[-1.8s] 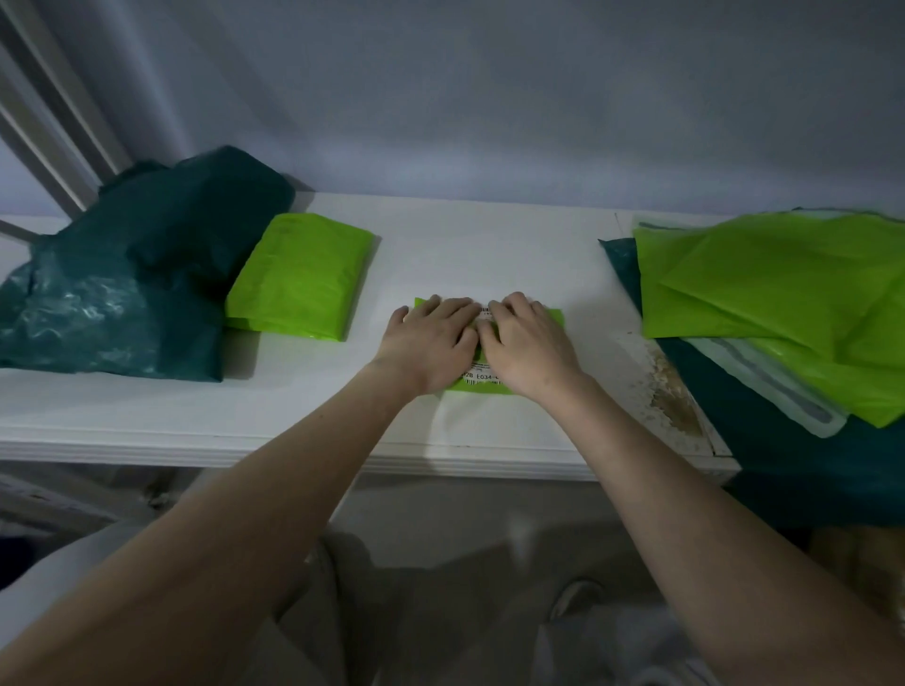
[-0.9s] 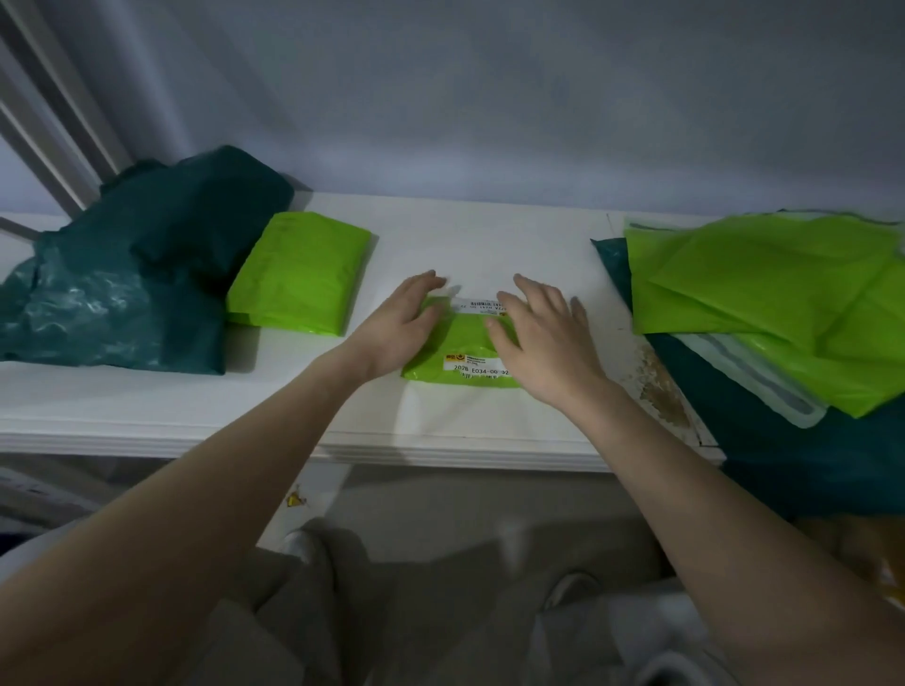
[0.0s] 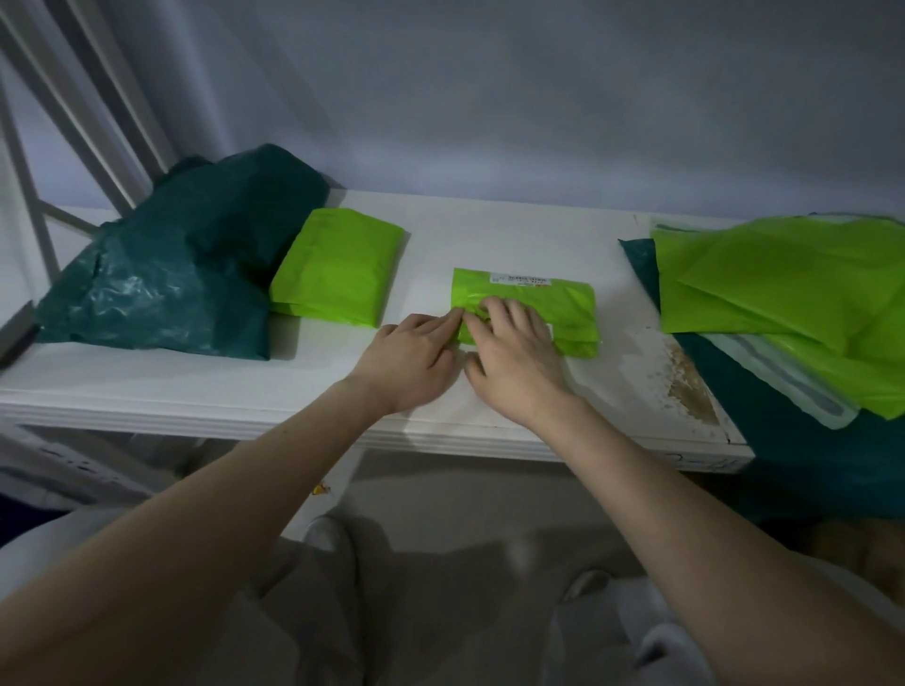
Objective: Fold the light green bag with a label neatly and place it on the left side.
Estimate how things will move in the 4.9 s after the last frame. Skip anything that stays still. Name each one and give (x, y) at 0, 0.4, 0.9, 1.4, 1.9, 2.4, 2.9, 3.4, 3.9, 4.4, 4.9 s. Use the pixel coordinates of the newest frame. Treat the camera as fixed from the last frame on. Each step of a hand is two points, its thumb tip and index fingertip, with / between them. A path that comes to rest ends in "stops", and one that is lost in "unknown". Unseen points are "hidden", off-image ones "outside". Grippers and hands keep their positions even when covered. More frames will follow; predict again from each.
light green bag with white label: (525, 313) (525, 312) (522, 309) (517, 311) (516, 310) (513, 305) (493, 321) (485, 320) (457, 270) (356, 251) (353, 264)
left hand: (453, 348)/(462, 302) (471, 350)/(474, 301) (477, 335)/(455, 330) (533, 358)/(528, 335) (566, 354)/(552, 336) (549, 358)/(523, 353) (482, 309)/(457, 300) (452, 293)/(430, 284) (423, 247)/(393, 232) (308, 204)/(292, 173) (292, 216)/(300, 201)
right hand: (473, 356)/(475, 334) (481, 363)/(488, 339) (537, 354)/(543, 329) (535, 365)/(544, 330) (562, 363)/(564, 339) (604, 346)/(617, 328) (528, 322)/(542, 309) (508, 298)/(516, 303) (483, 255)/(494, 242) (380, 258)/(385, 209) (363, 263)/(380, 229)

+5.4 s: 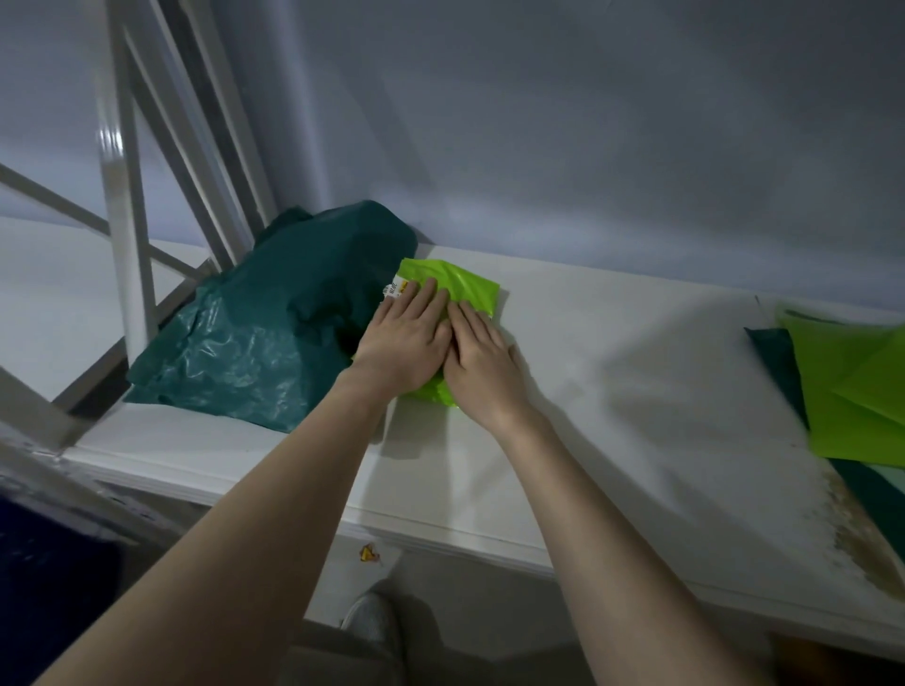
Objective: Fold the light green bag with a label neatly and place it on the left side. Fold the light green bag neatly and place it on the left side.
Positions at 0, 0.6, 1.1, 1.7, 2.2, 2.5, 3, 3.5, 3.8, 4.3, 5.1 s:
light green bag with white label: (436, 322) (408, 322) stops
small light green mailer bag: (877, 382) (877, 382) (877, 382) (877, 382) (888, 389) (785, 336) (592, 397) (583, 413) (589, 406) (586, 407) (584, 421)
left hand: (445, 318)/(443, 283) (540, 310)/(530, 253) (763, 347)/(751, 278) outside outside/(867, 321) (866, 269)/(823, 315) (593, 359)/(565, 366) (569, 384)/(536, 357) (639, 427)/(603, 409) (608, 428)/(597, 380) (588, 358)/(579, 321)
right hand: (447, 335)/(450, 298) (553, 327)/(565, 273) (803, 355)/(824, 302) outside outside outside (685, 414)/(709, 373) (663, 431)/(682, 396) (623, 439)/(632, 421) (619, 440)/(631, 394) (633, 401)/(652, 358)

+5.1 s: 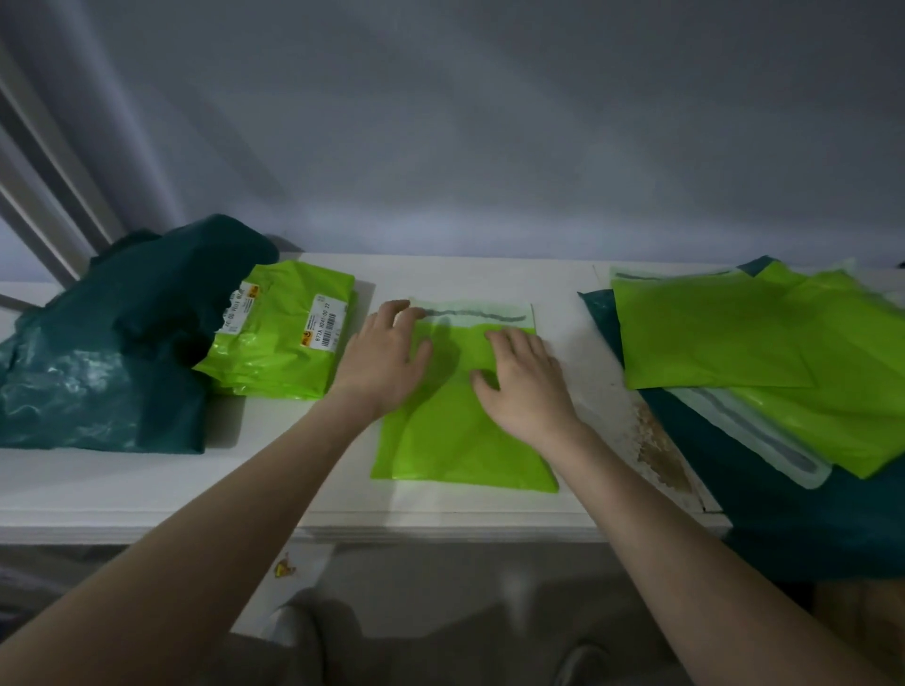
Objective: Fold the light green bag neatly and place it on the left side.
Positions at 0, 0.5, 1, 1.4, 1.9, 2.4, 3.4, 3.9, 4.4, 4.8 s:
small light green mailer bag: (467, 399) (466, 402) (468, 404) (475, 402) (473, 399) (475, 398) (471, 399) (468, 413) (470, 419) (475, 387)
left hand: (428, 336)/(422, 305) (450, 349)/(454, 315) (453, 351)/(430, 308) (434, 340)/(414, 294) (414, 366)/(387, 344) (417, 362)/(414, 353) (418, 333)/(418, 339) (419, 361)/(394, 337) (398, 365)/(385, 386) (415, 337)/(404, 342)
right hand: (471, 368)/(488, 328) (458, 348)/(458, 315) (461, 351)/(495, 313) (493, 339)/(516, 295) (522, 379)/(549, 343) (531, 381)/(550, 352) (558, 330)/(534, 350) (520, 387)/(522, 357) (506, 374)/(546, 354) (535, 352)/(561, 324)

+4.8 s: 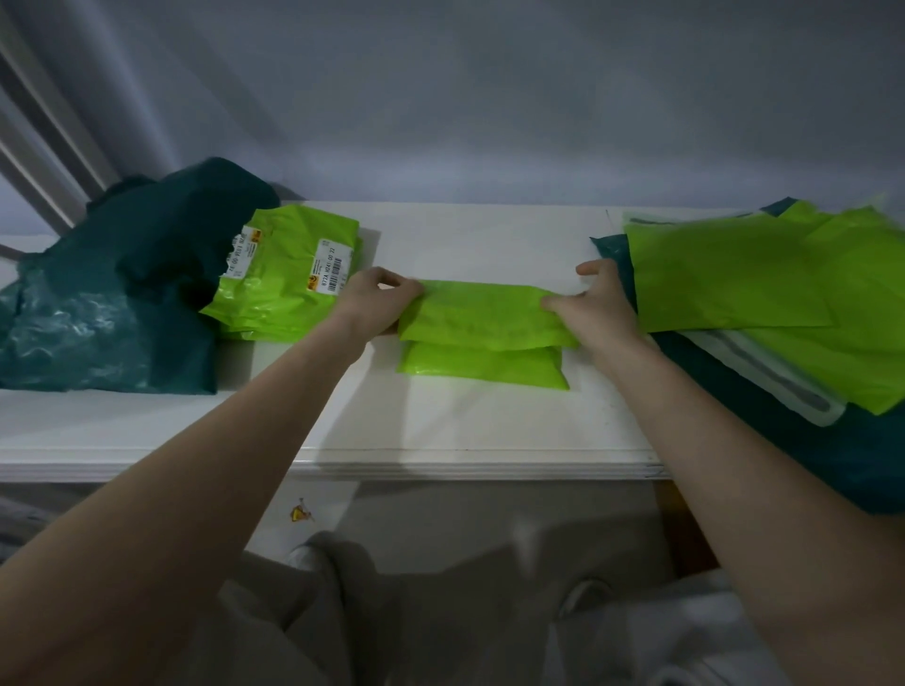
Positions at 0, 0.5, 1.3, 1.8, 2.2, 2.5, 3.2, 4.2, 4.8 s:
small light green mailer bag: (485, 331) (485, 331) (486, 335) (485, 335) (487, 336) (487, 336) (489, 337) (497, 313) (500, 306)
left hand: (423, 280)/(412, 286) (423, 297)/(419, 289) (424, 320)/(427, 299) (450, 288)/(439, 262) (473, 321)/(466, 290) (478, 320)/(472, 291) (477, 318)/(447, 277) (430, 361)/(432, 327) (449, 343)/(437, 320)
right hand: (547, 295)/(574, 266) (537, 316)/(550, 292) (534, 325)/(539, 309) (522, 304)/(530, 272) (485, 318)/(481, 290) (484, 318)/(480, 292) (491, 317)/(522, 282) (452, 363)/(453, 321) (453, 347)/(459, 313)

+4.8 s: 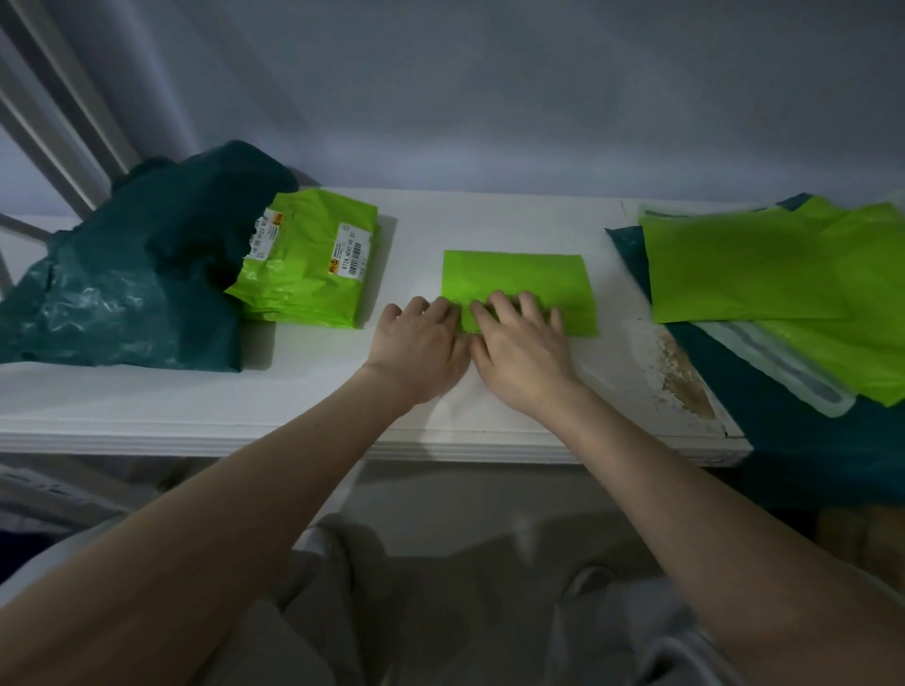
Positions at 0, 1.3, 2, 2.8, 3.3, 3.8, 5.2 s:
small light green mailer bag: (518, 293) (516, 291) (507, 292) (473, 303) (447, 251) (317, 225) (305, 244)
left hand: (467, 328)/(454, 306) (544, 342)/(530, 317) (535, 329)/(504, 317) (456, 300)/(425, 269) (404, 248)/(411, 214) (272, 225)/(281, 204) (302, 231)/(283, 185)
right hand: (471, 332)/(477, 299) (545, 341)/(549, 305) (553, 317)/(566, 299) (506, 322)/(516, 276) (460, 277)/(482, 239) (333, 252)/(360, 232) (309, 244)/(322, 206)

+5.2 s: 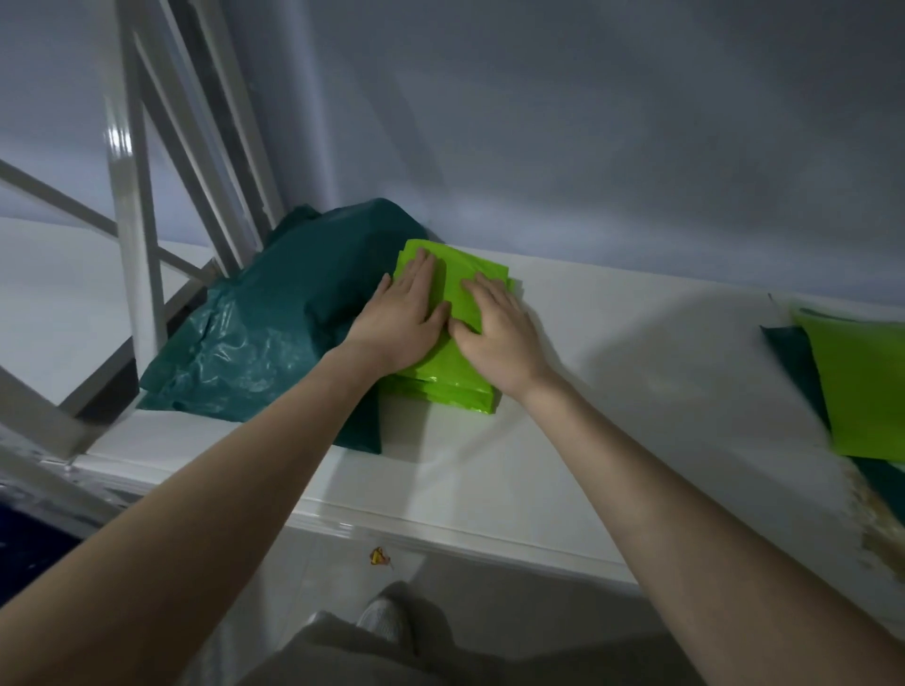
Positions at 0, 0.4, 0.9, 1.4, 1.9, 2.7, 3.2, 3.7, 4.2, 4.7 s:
small light green mailer bag: (865, 385) (865, 385) (865, 385) (865, 385) (885, 391) (810, 343) (707, 352) (607, 378) (622, 393) (621, 389)
left hand: (445, 301)/(429, 250) (496, 292)/(486, 227) (684, 284)/(677, 207) (883, 372)/(855, 311) outside/(847, 360) (867, 327)/(847, 306) (737, 333)/(721, 316) (617, 365)/(575, 333) (653, 417)/(637, 381) (667, 426)/(633, 385)
right hand: (450, 315)/(463, 275) (513, 300)/(526, 249) (751, 308)/(765, 262) outside outside outside (844, 452)/(845, 423) (738, 444)/(729, 426) (790, 446)/(801, 434) (658, 420)/(657, 388)

